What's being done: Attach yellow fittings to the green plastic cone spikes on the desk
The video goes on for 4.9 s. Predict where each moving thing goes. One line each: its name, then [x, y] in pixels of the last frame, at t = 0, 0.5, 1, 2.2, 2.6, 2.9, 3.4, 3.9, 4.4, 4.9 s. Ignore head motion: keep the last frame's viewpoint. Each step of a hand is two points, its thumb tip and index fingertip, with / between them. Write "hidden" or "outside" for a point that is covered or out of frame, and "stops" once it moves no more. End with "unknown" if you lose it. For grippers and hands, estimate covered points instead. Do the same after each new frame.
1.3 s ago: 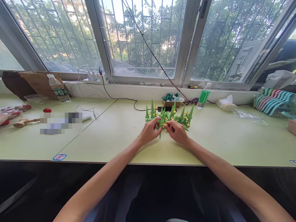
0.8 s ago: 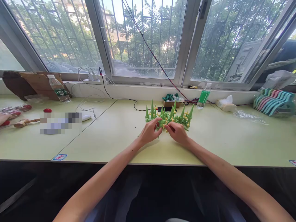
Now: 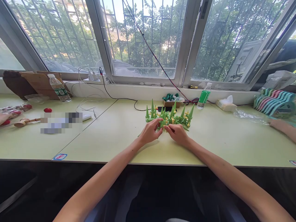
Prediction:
right hand: [165, 127]/[172, 134] [165, 128]/[170, 133] [164, 128]/[166, 129] [165, 127]/[166, 130] [165, 127]/[166, 127] [166, 126]/[167, 130] stops

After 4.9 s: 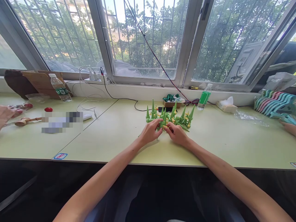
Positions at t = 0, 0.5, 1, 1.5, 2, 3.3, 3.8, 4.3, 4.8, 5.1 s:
green plastic cone spike: hidden hidden hidden hidden hidden hidden [144, 131] [144, 131] [144, 131] [147, 125]
left hand: [162, 128]/[164, 122] [163, 128]/[164, 122] [163, 129]/[164, 122] [163, 129]/[164, 123] [162, 127]/[166, 122] [158, 113]/[154, 116] [163, 111]/[159, 114] [164, 115]/[158, 118] [149, 119]/[148, 121] [149, 128]/[151, 123]

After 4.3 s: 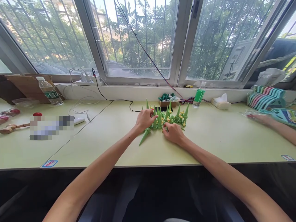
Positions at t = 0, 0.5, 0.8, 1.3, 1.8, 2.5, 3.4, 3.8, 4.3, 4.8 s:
green plastic cone spike: [139, 133] [139, 133] [142, 127] [143, 125] [145, 122] [149, 124] [149, 132] [146, 130] [145, 128] [152, 131]
left hand: [159, 115]/[154, 118] [144, 121]/[143, 122] [144, 129]/[147, 124] [143, 128]/[144, 124] [146, 125]/[146, 123] [152, 127]/[150, 120] [152, 123]/[149, 124] [146, 120]/[142, 124] [145, 118]/[142, 121] [157, 126]/[156, 122]
right hand: [164, 128]/[164, 128] [163, 131]/[164, 130] [163, 131]/[164, 129] [163, 131]/[164, 132] [162, 127]/[162, 129] [162, 127]/[162, 129] [163, 126]/[163, 127] [164, 125]/[161, 126] [174, 118]/[173, 120] [163, 128]/[162, 129]

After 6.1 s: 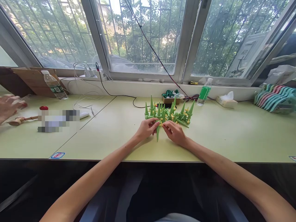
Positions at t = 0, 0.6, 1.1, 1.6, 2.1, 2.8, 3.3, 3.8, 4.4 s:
left hand: [160, 123]/[161, 122] [160, 125]/[156, 127] [160, 126]/[155, 129] [159, 128]/[156, 130] [160, 128]/[157, 130] [158, 127]/[156, 130] [160, 130]/[159, 130] [149, 122]/[150, 121] [144, 125]/[145, 121]
right hand: [164, 128]/[162, 127] [163, 128]/[160, 127] [162, 129]/[159, 129] [161, 130]/[159, 130] [162, 129]/[164, 133] [161, 132]/[161, 130] [163, 128]/[168, 134] stops

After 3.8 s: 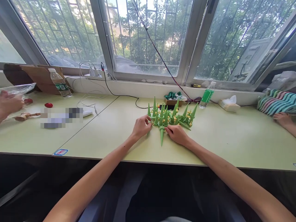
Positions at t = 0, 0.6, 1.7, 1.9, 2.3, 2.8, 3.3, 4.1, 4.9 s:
green plastic cone spike: [150, 122] [147, 123] [147, 125] [149, 128] [149, 127] [161, 126] [162, 127] [158, 131] [159, 133]
left hand: [152, 123]/[152, 122] [146, 126]/[147, 121] [150, 124]/[148, 123] [150, 125]/[147, 122] [151, 122]/[149, 121] [163, 128]/[159, 125] [164, 131]/[161, 125] [162, 127]/[158, 127] [163, 129]/[160, 126]
right hand: [165, 128]/[170, 134] [165, 128]/[170, 134] [165, 128]/[170, 135] [165, 128]/[170, 134] [164, 128]/[169, 134] [167, 126]/[169, 132] [167, 126]/[168, 133] [163, 130]/[162, 131] [165, 130]/[164, 133]

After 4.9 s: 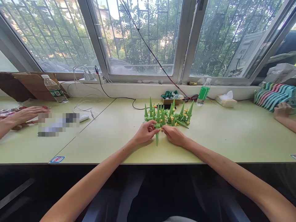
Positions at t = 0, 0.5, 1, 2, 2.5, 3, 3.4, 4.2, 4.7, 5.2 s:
right hand: [163, 130]/[163, 133] [163, 127]/[164, 132] [163, 126]/[166, 132] [164, 126]/[167, 134] [163, 128]/[161, 124] [163, 129]/[161, 128] [163, 126]/[167, 134] [163, 128]/[165, 132] [163, 124]/[167, 133] [162, 129]/[163, 130]

